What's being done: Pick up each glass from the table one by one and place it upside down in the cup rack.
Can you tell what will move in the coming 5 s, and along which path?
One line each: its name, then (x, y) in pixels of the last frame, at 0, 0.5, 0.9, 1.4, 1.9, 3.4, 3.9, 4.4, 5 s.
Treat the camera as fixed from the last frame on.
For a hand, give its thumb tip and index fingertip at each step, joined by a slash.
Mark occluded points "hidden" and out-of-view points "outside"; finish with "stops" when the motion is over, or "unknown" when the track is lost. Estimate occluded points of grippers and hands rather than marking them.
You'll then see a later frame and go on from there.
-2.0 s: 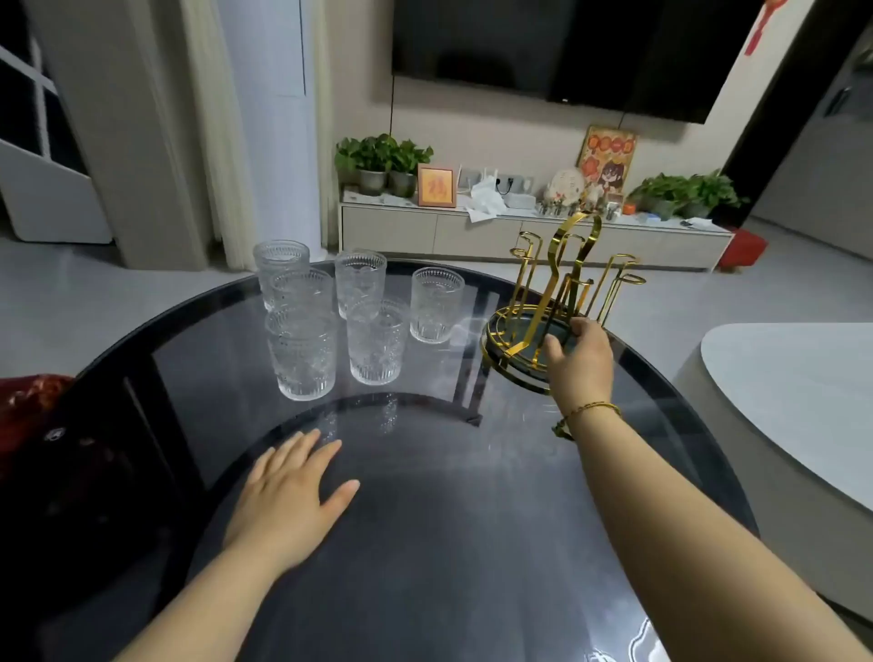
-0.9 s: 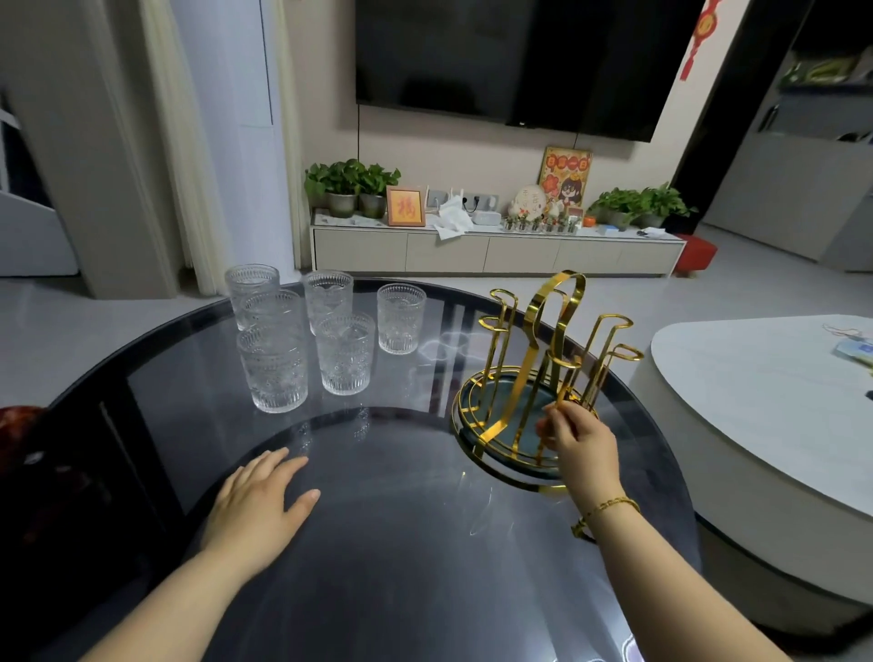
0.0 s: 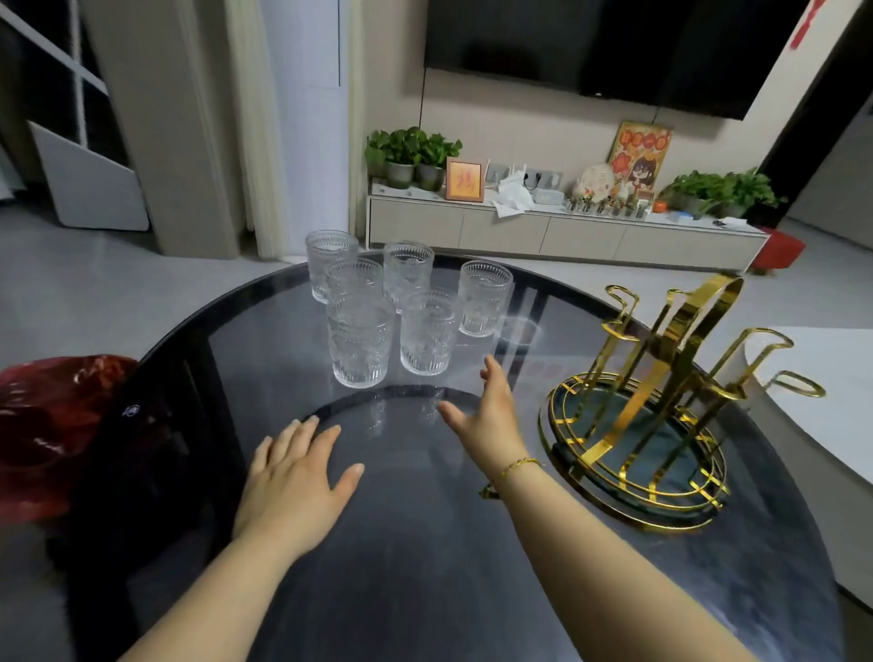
clear ribbed glass: (428, 333) (429, 328) (463, 336) (794, 569) outside (627, 317) (619, 327) (612, 337) (612, 337)
left hand: (359, 448)/(335, 404) (360, 444)/(334, 401) (358, 448)/(335, 405) (577, 513)/(580, 451) (612, 508)/(615, 450) (598, 496)/(532, 409) unknown
right hand: (435, 402)/(481, 354) (399, 352)/(462, 309) (433, 369)/(488, 323) (769, 657)/(798, 519) outside (623, 307)/(612, 256) unknown

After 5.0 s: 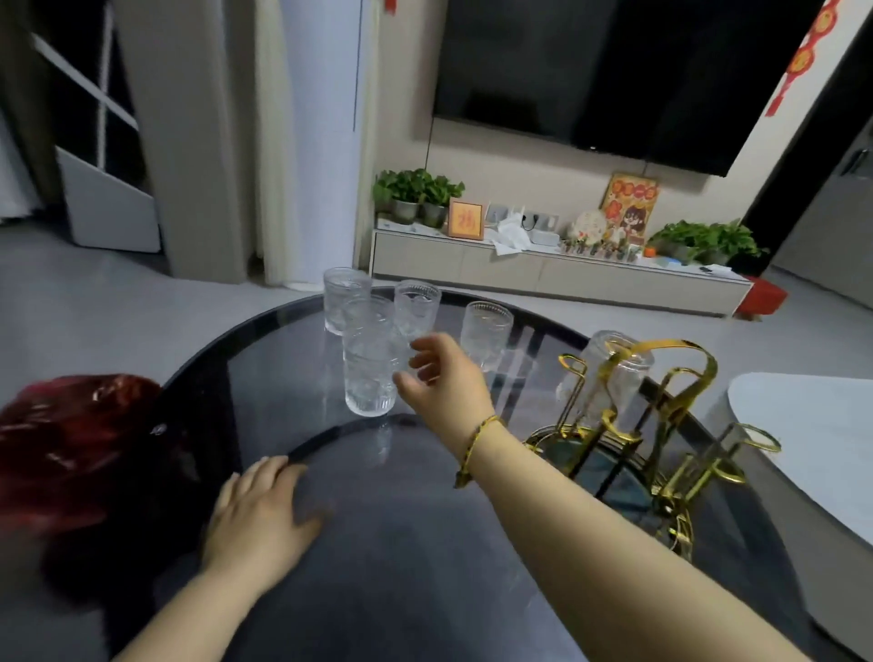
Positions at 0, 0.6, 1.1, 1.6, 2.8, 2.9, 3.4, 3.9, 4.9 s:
clear ribbed glass: (372, 373) (372, 367) (421, 339) (779, 274) (683, 387) (682, 392) (673, 409) stops
left hand: (336, 496)/(310, 450) (327, 525)/(297, 502) (335, 483)/(307, 449) (550, 556)/(540, 482) (578, 534)/(547, 532) (575, 534)/(545, 529) (573, 536)/(542, 537) (556, 545)/(546, 474) (345, 472)/(323, 474)
right hand: (389, 375)/(406, 347) (340, 394)/(400, 366) (373, 384)/(433, 340) (754, 359)/(818, 244) (686, 392)/(676, 330) (681, 399)/(668, 336) (671, 411)/(658, 350) (721, 346)/(712, 311) (444, 351)/(505, 338)

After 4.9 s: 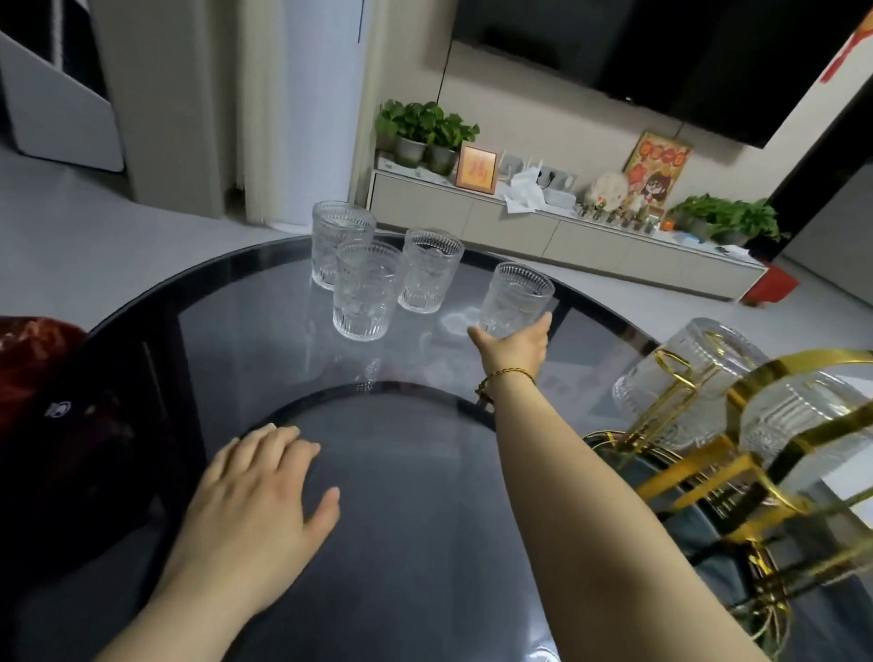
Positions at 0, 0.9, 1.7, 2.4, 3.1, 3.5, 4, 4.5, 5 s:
clear ribbed glass: (514, 302) (585, 286) outside outside (815, 514) (824, 519) (833, 535) stops
left hand: (334, 497)/(303, 488) (363, 499)/(345, 415) outside/(662, 571) outside/(655, 565) outside/(656, 566) outside/(648, 565) (358, 496)/(323, 421) (349, 487)/(316, 416) (343, 488)/(314, 419)
right hand: (468, 326)/(545, 315) (541, 340)/(621, 289) outside outside outside/(865, 436) outside (476, 425)/(501, 366) (325, 321)/(397, 295) (339, 316)/(407, 294)

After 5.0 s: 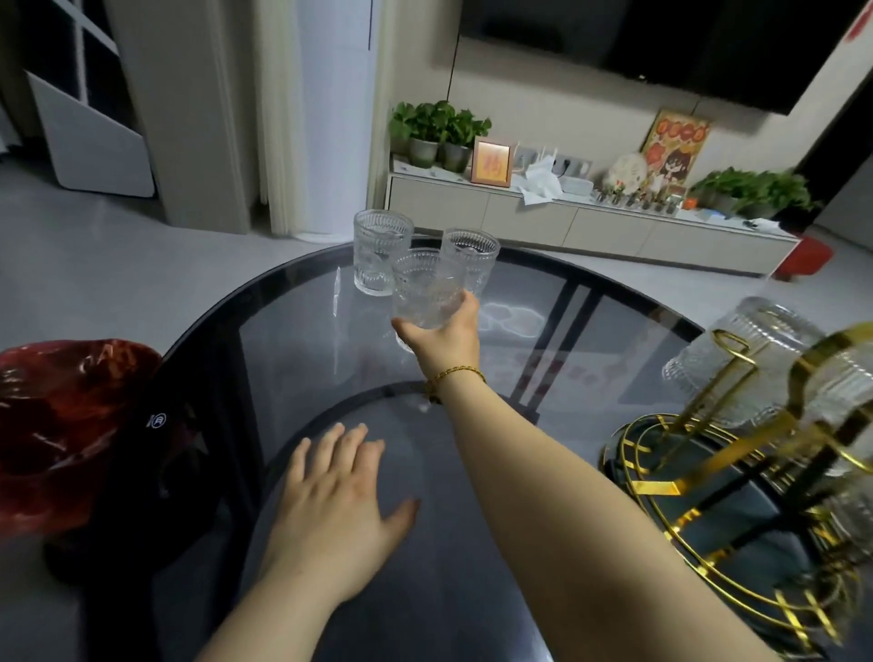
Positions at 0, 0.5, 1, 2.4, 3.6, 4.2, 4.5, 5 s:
clear ribbed glass: (427, 291) (753, 391) outside outside outside stops
left hand: (417, 477)/(381, 415) (425, 489)/(401, 429) (710, 619)/(687, 504) (694, 574)/(659, 480) (471, 500)/(456, 461) (410, 448)/(392, 416) (406, 470)/(384, 450) (409, 435)/(386, 420)
right hand: (393, 316)/(452, 291) (741, 485)/(826, 346) unknown

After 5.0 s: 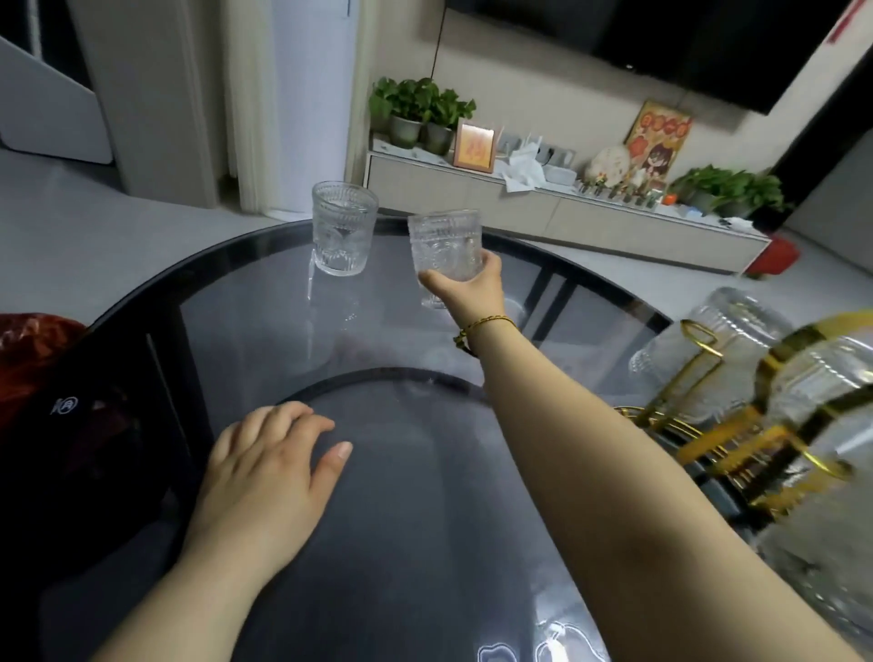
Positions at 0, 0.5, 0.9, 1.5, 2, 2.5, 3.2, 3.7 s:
clear ribbed glass: (446, 248) (864, 232) hidden (869, 450) (788, 495) (771, 511) (776, 521) (776, 521)
left hand: (353, 427)/(333, 410) (449, 513)/(454, 468) (565, 508)/(592, 448) (522, 473)/(584, 433) (522, 478)/(576, 431) (534, 488)/(579, 432) (384, 440)/(375, 383) (307, 418)/(284, 362)
right hand: (419, 271)/(469, 251) (845, 279)/outside unknown

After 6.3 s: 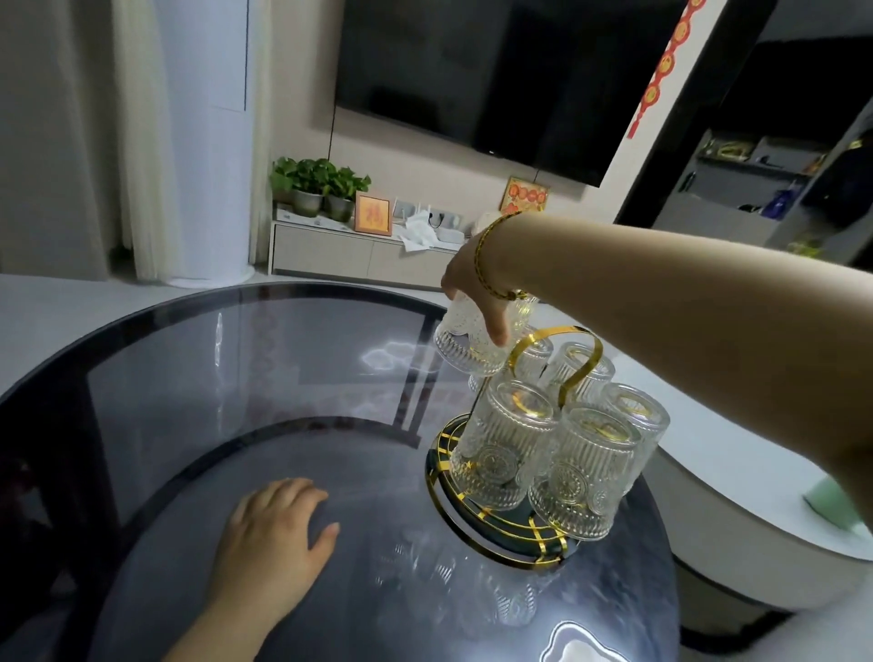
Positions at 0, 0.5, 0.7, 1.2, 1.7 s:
left hand: (331, 558)/(310, 549) (338, 523)/(323, 492) (333, 523)/(318, 492) (327, 581)/(318, 531) (329, 545)/(315, 519)

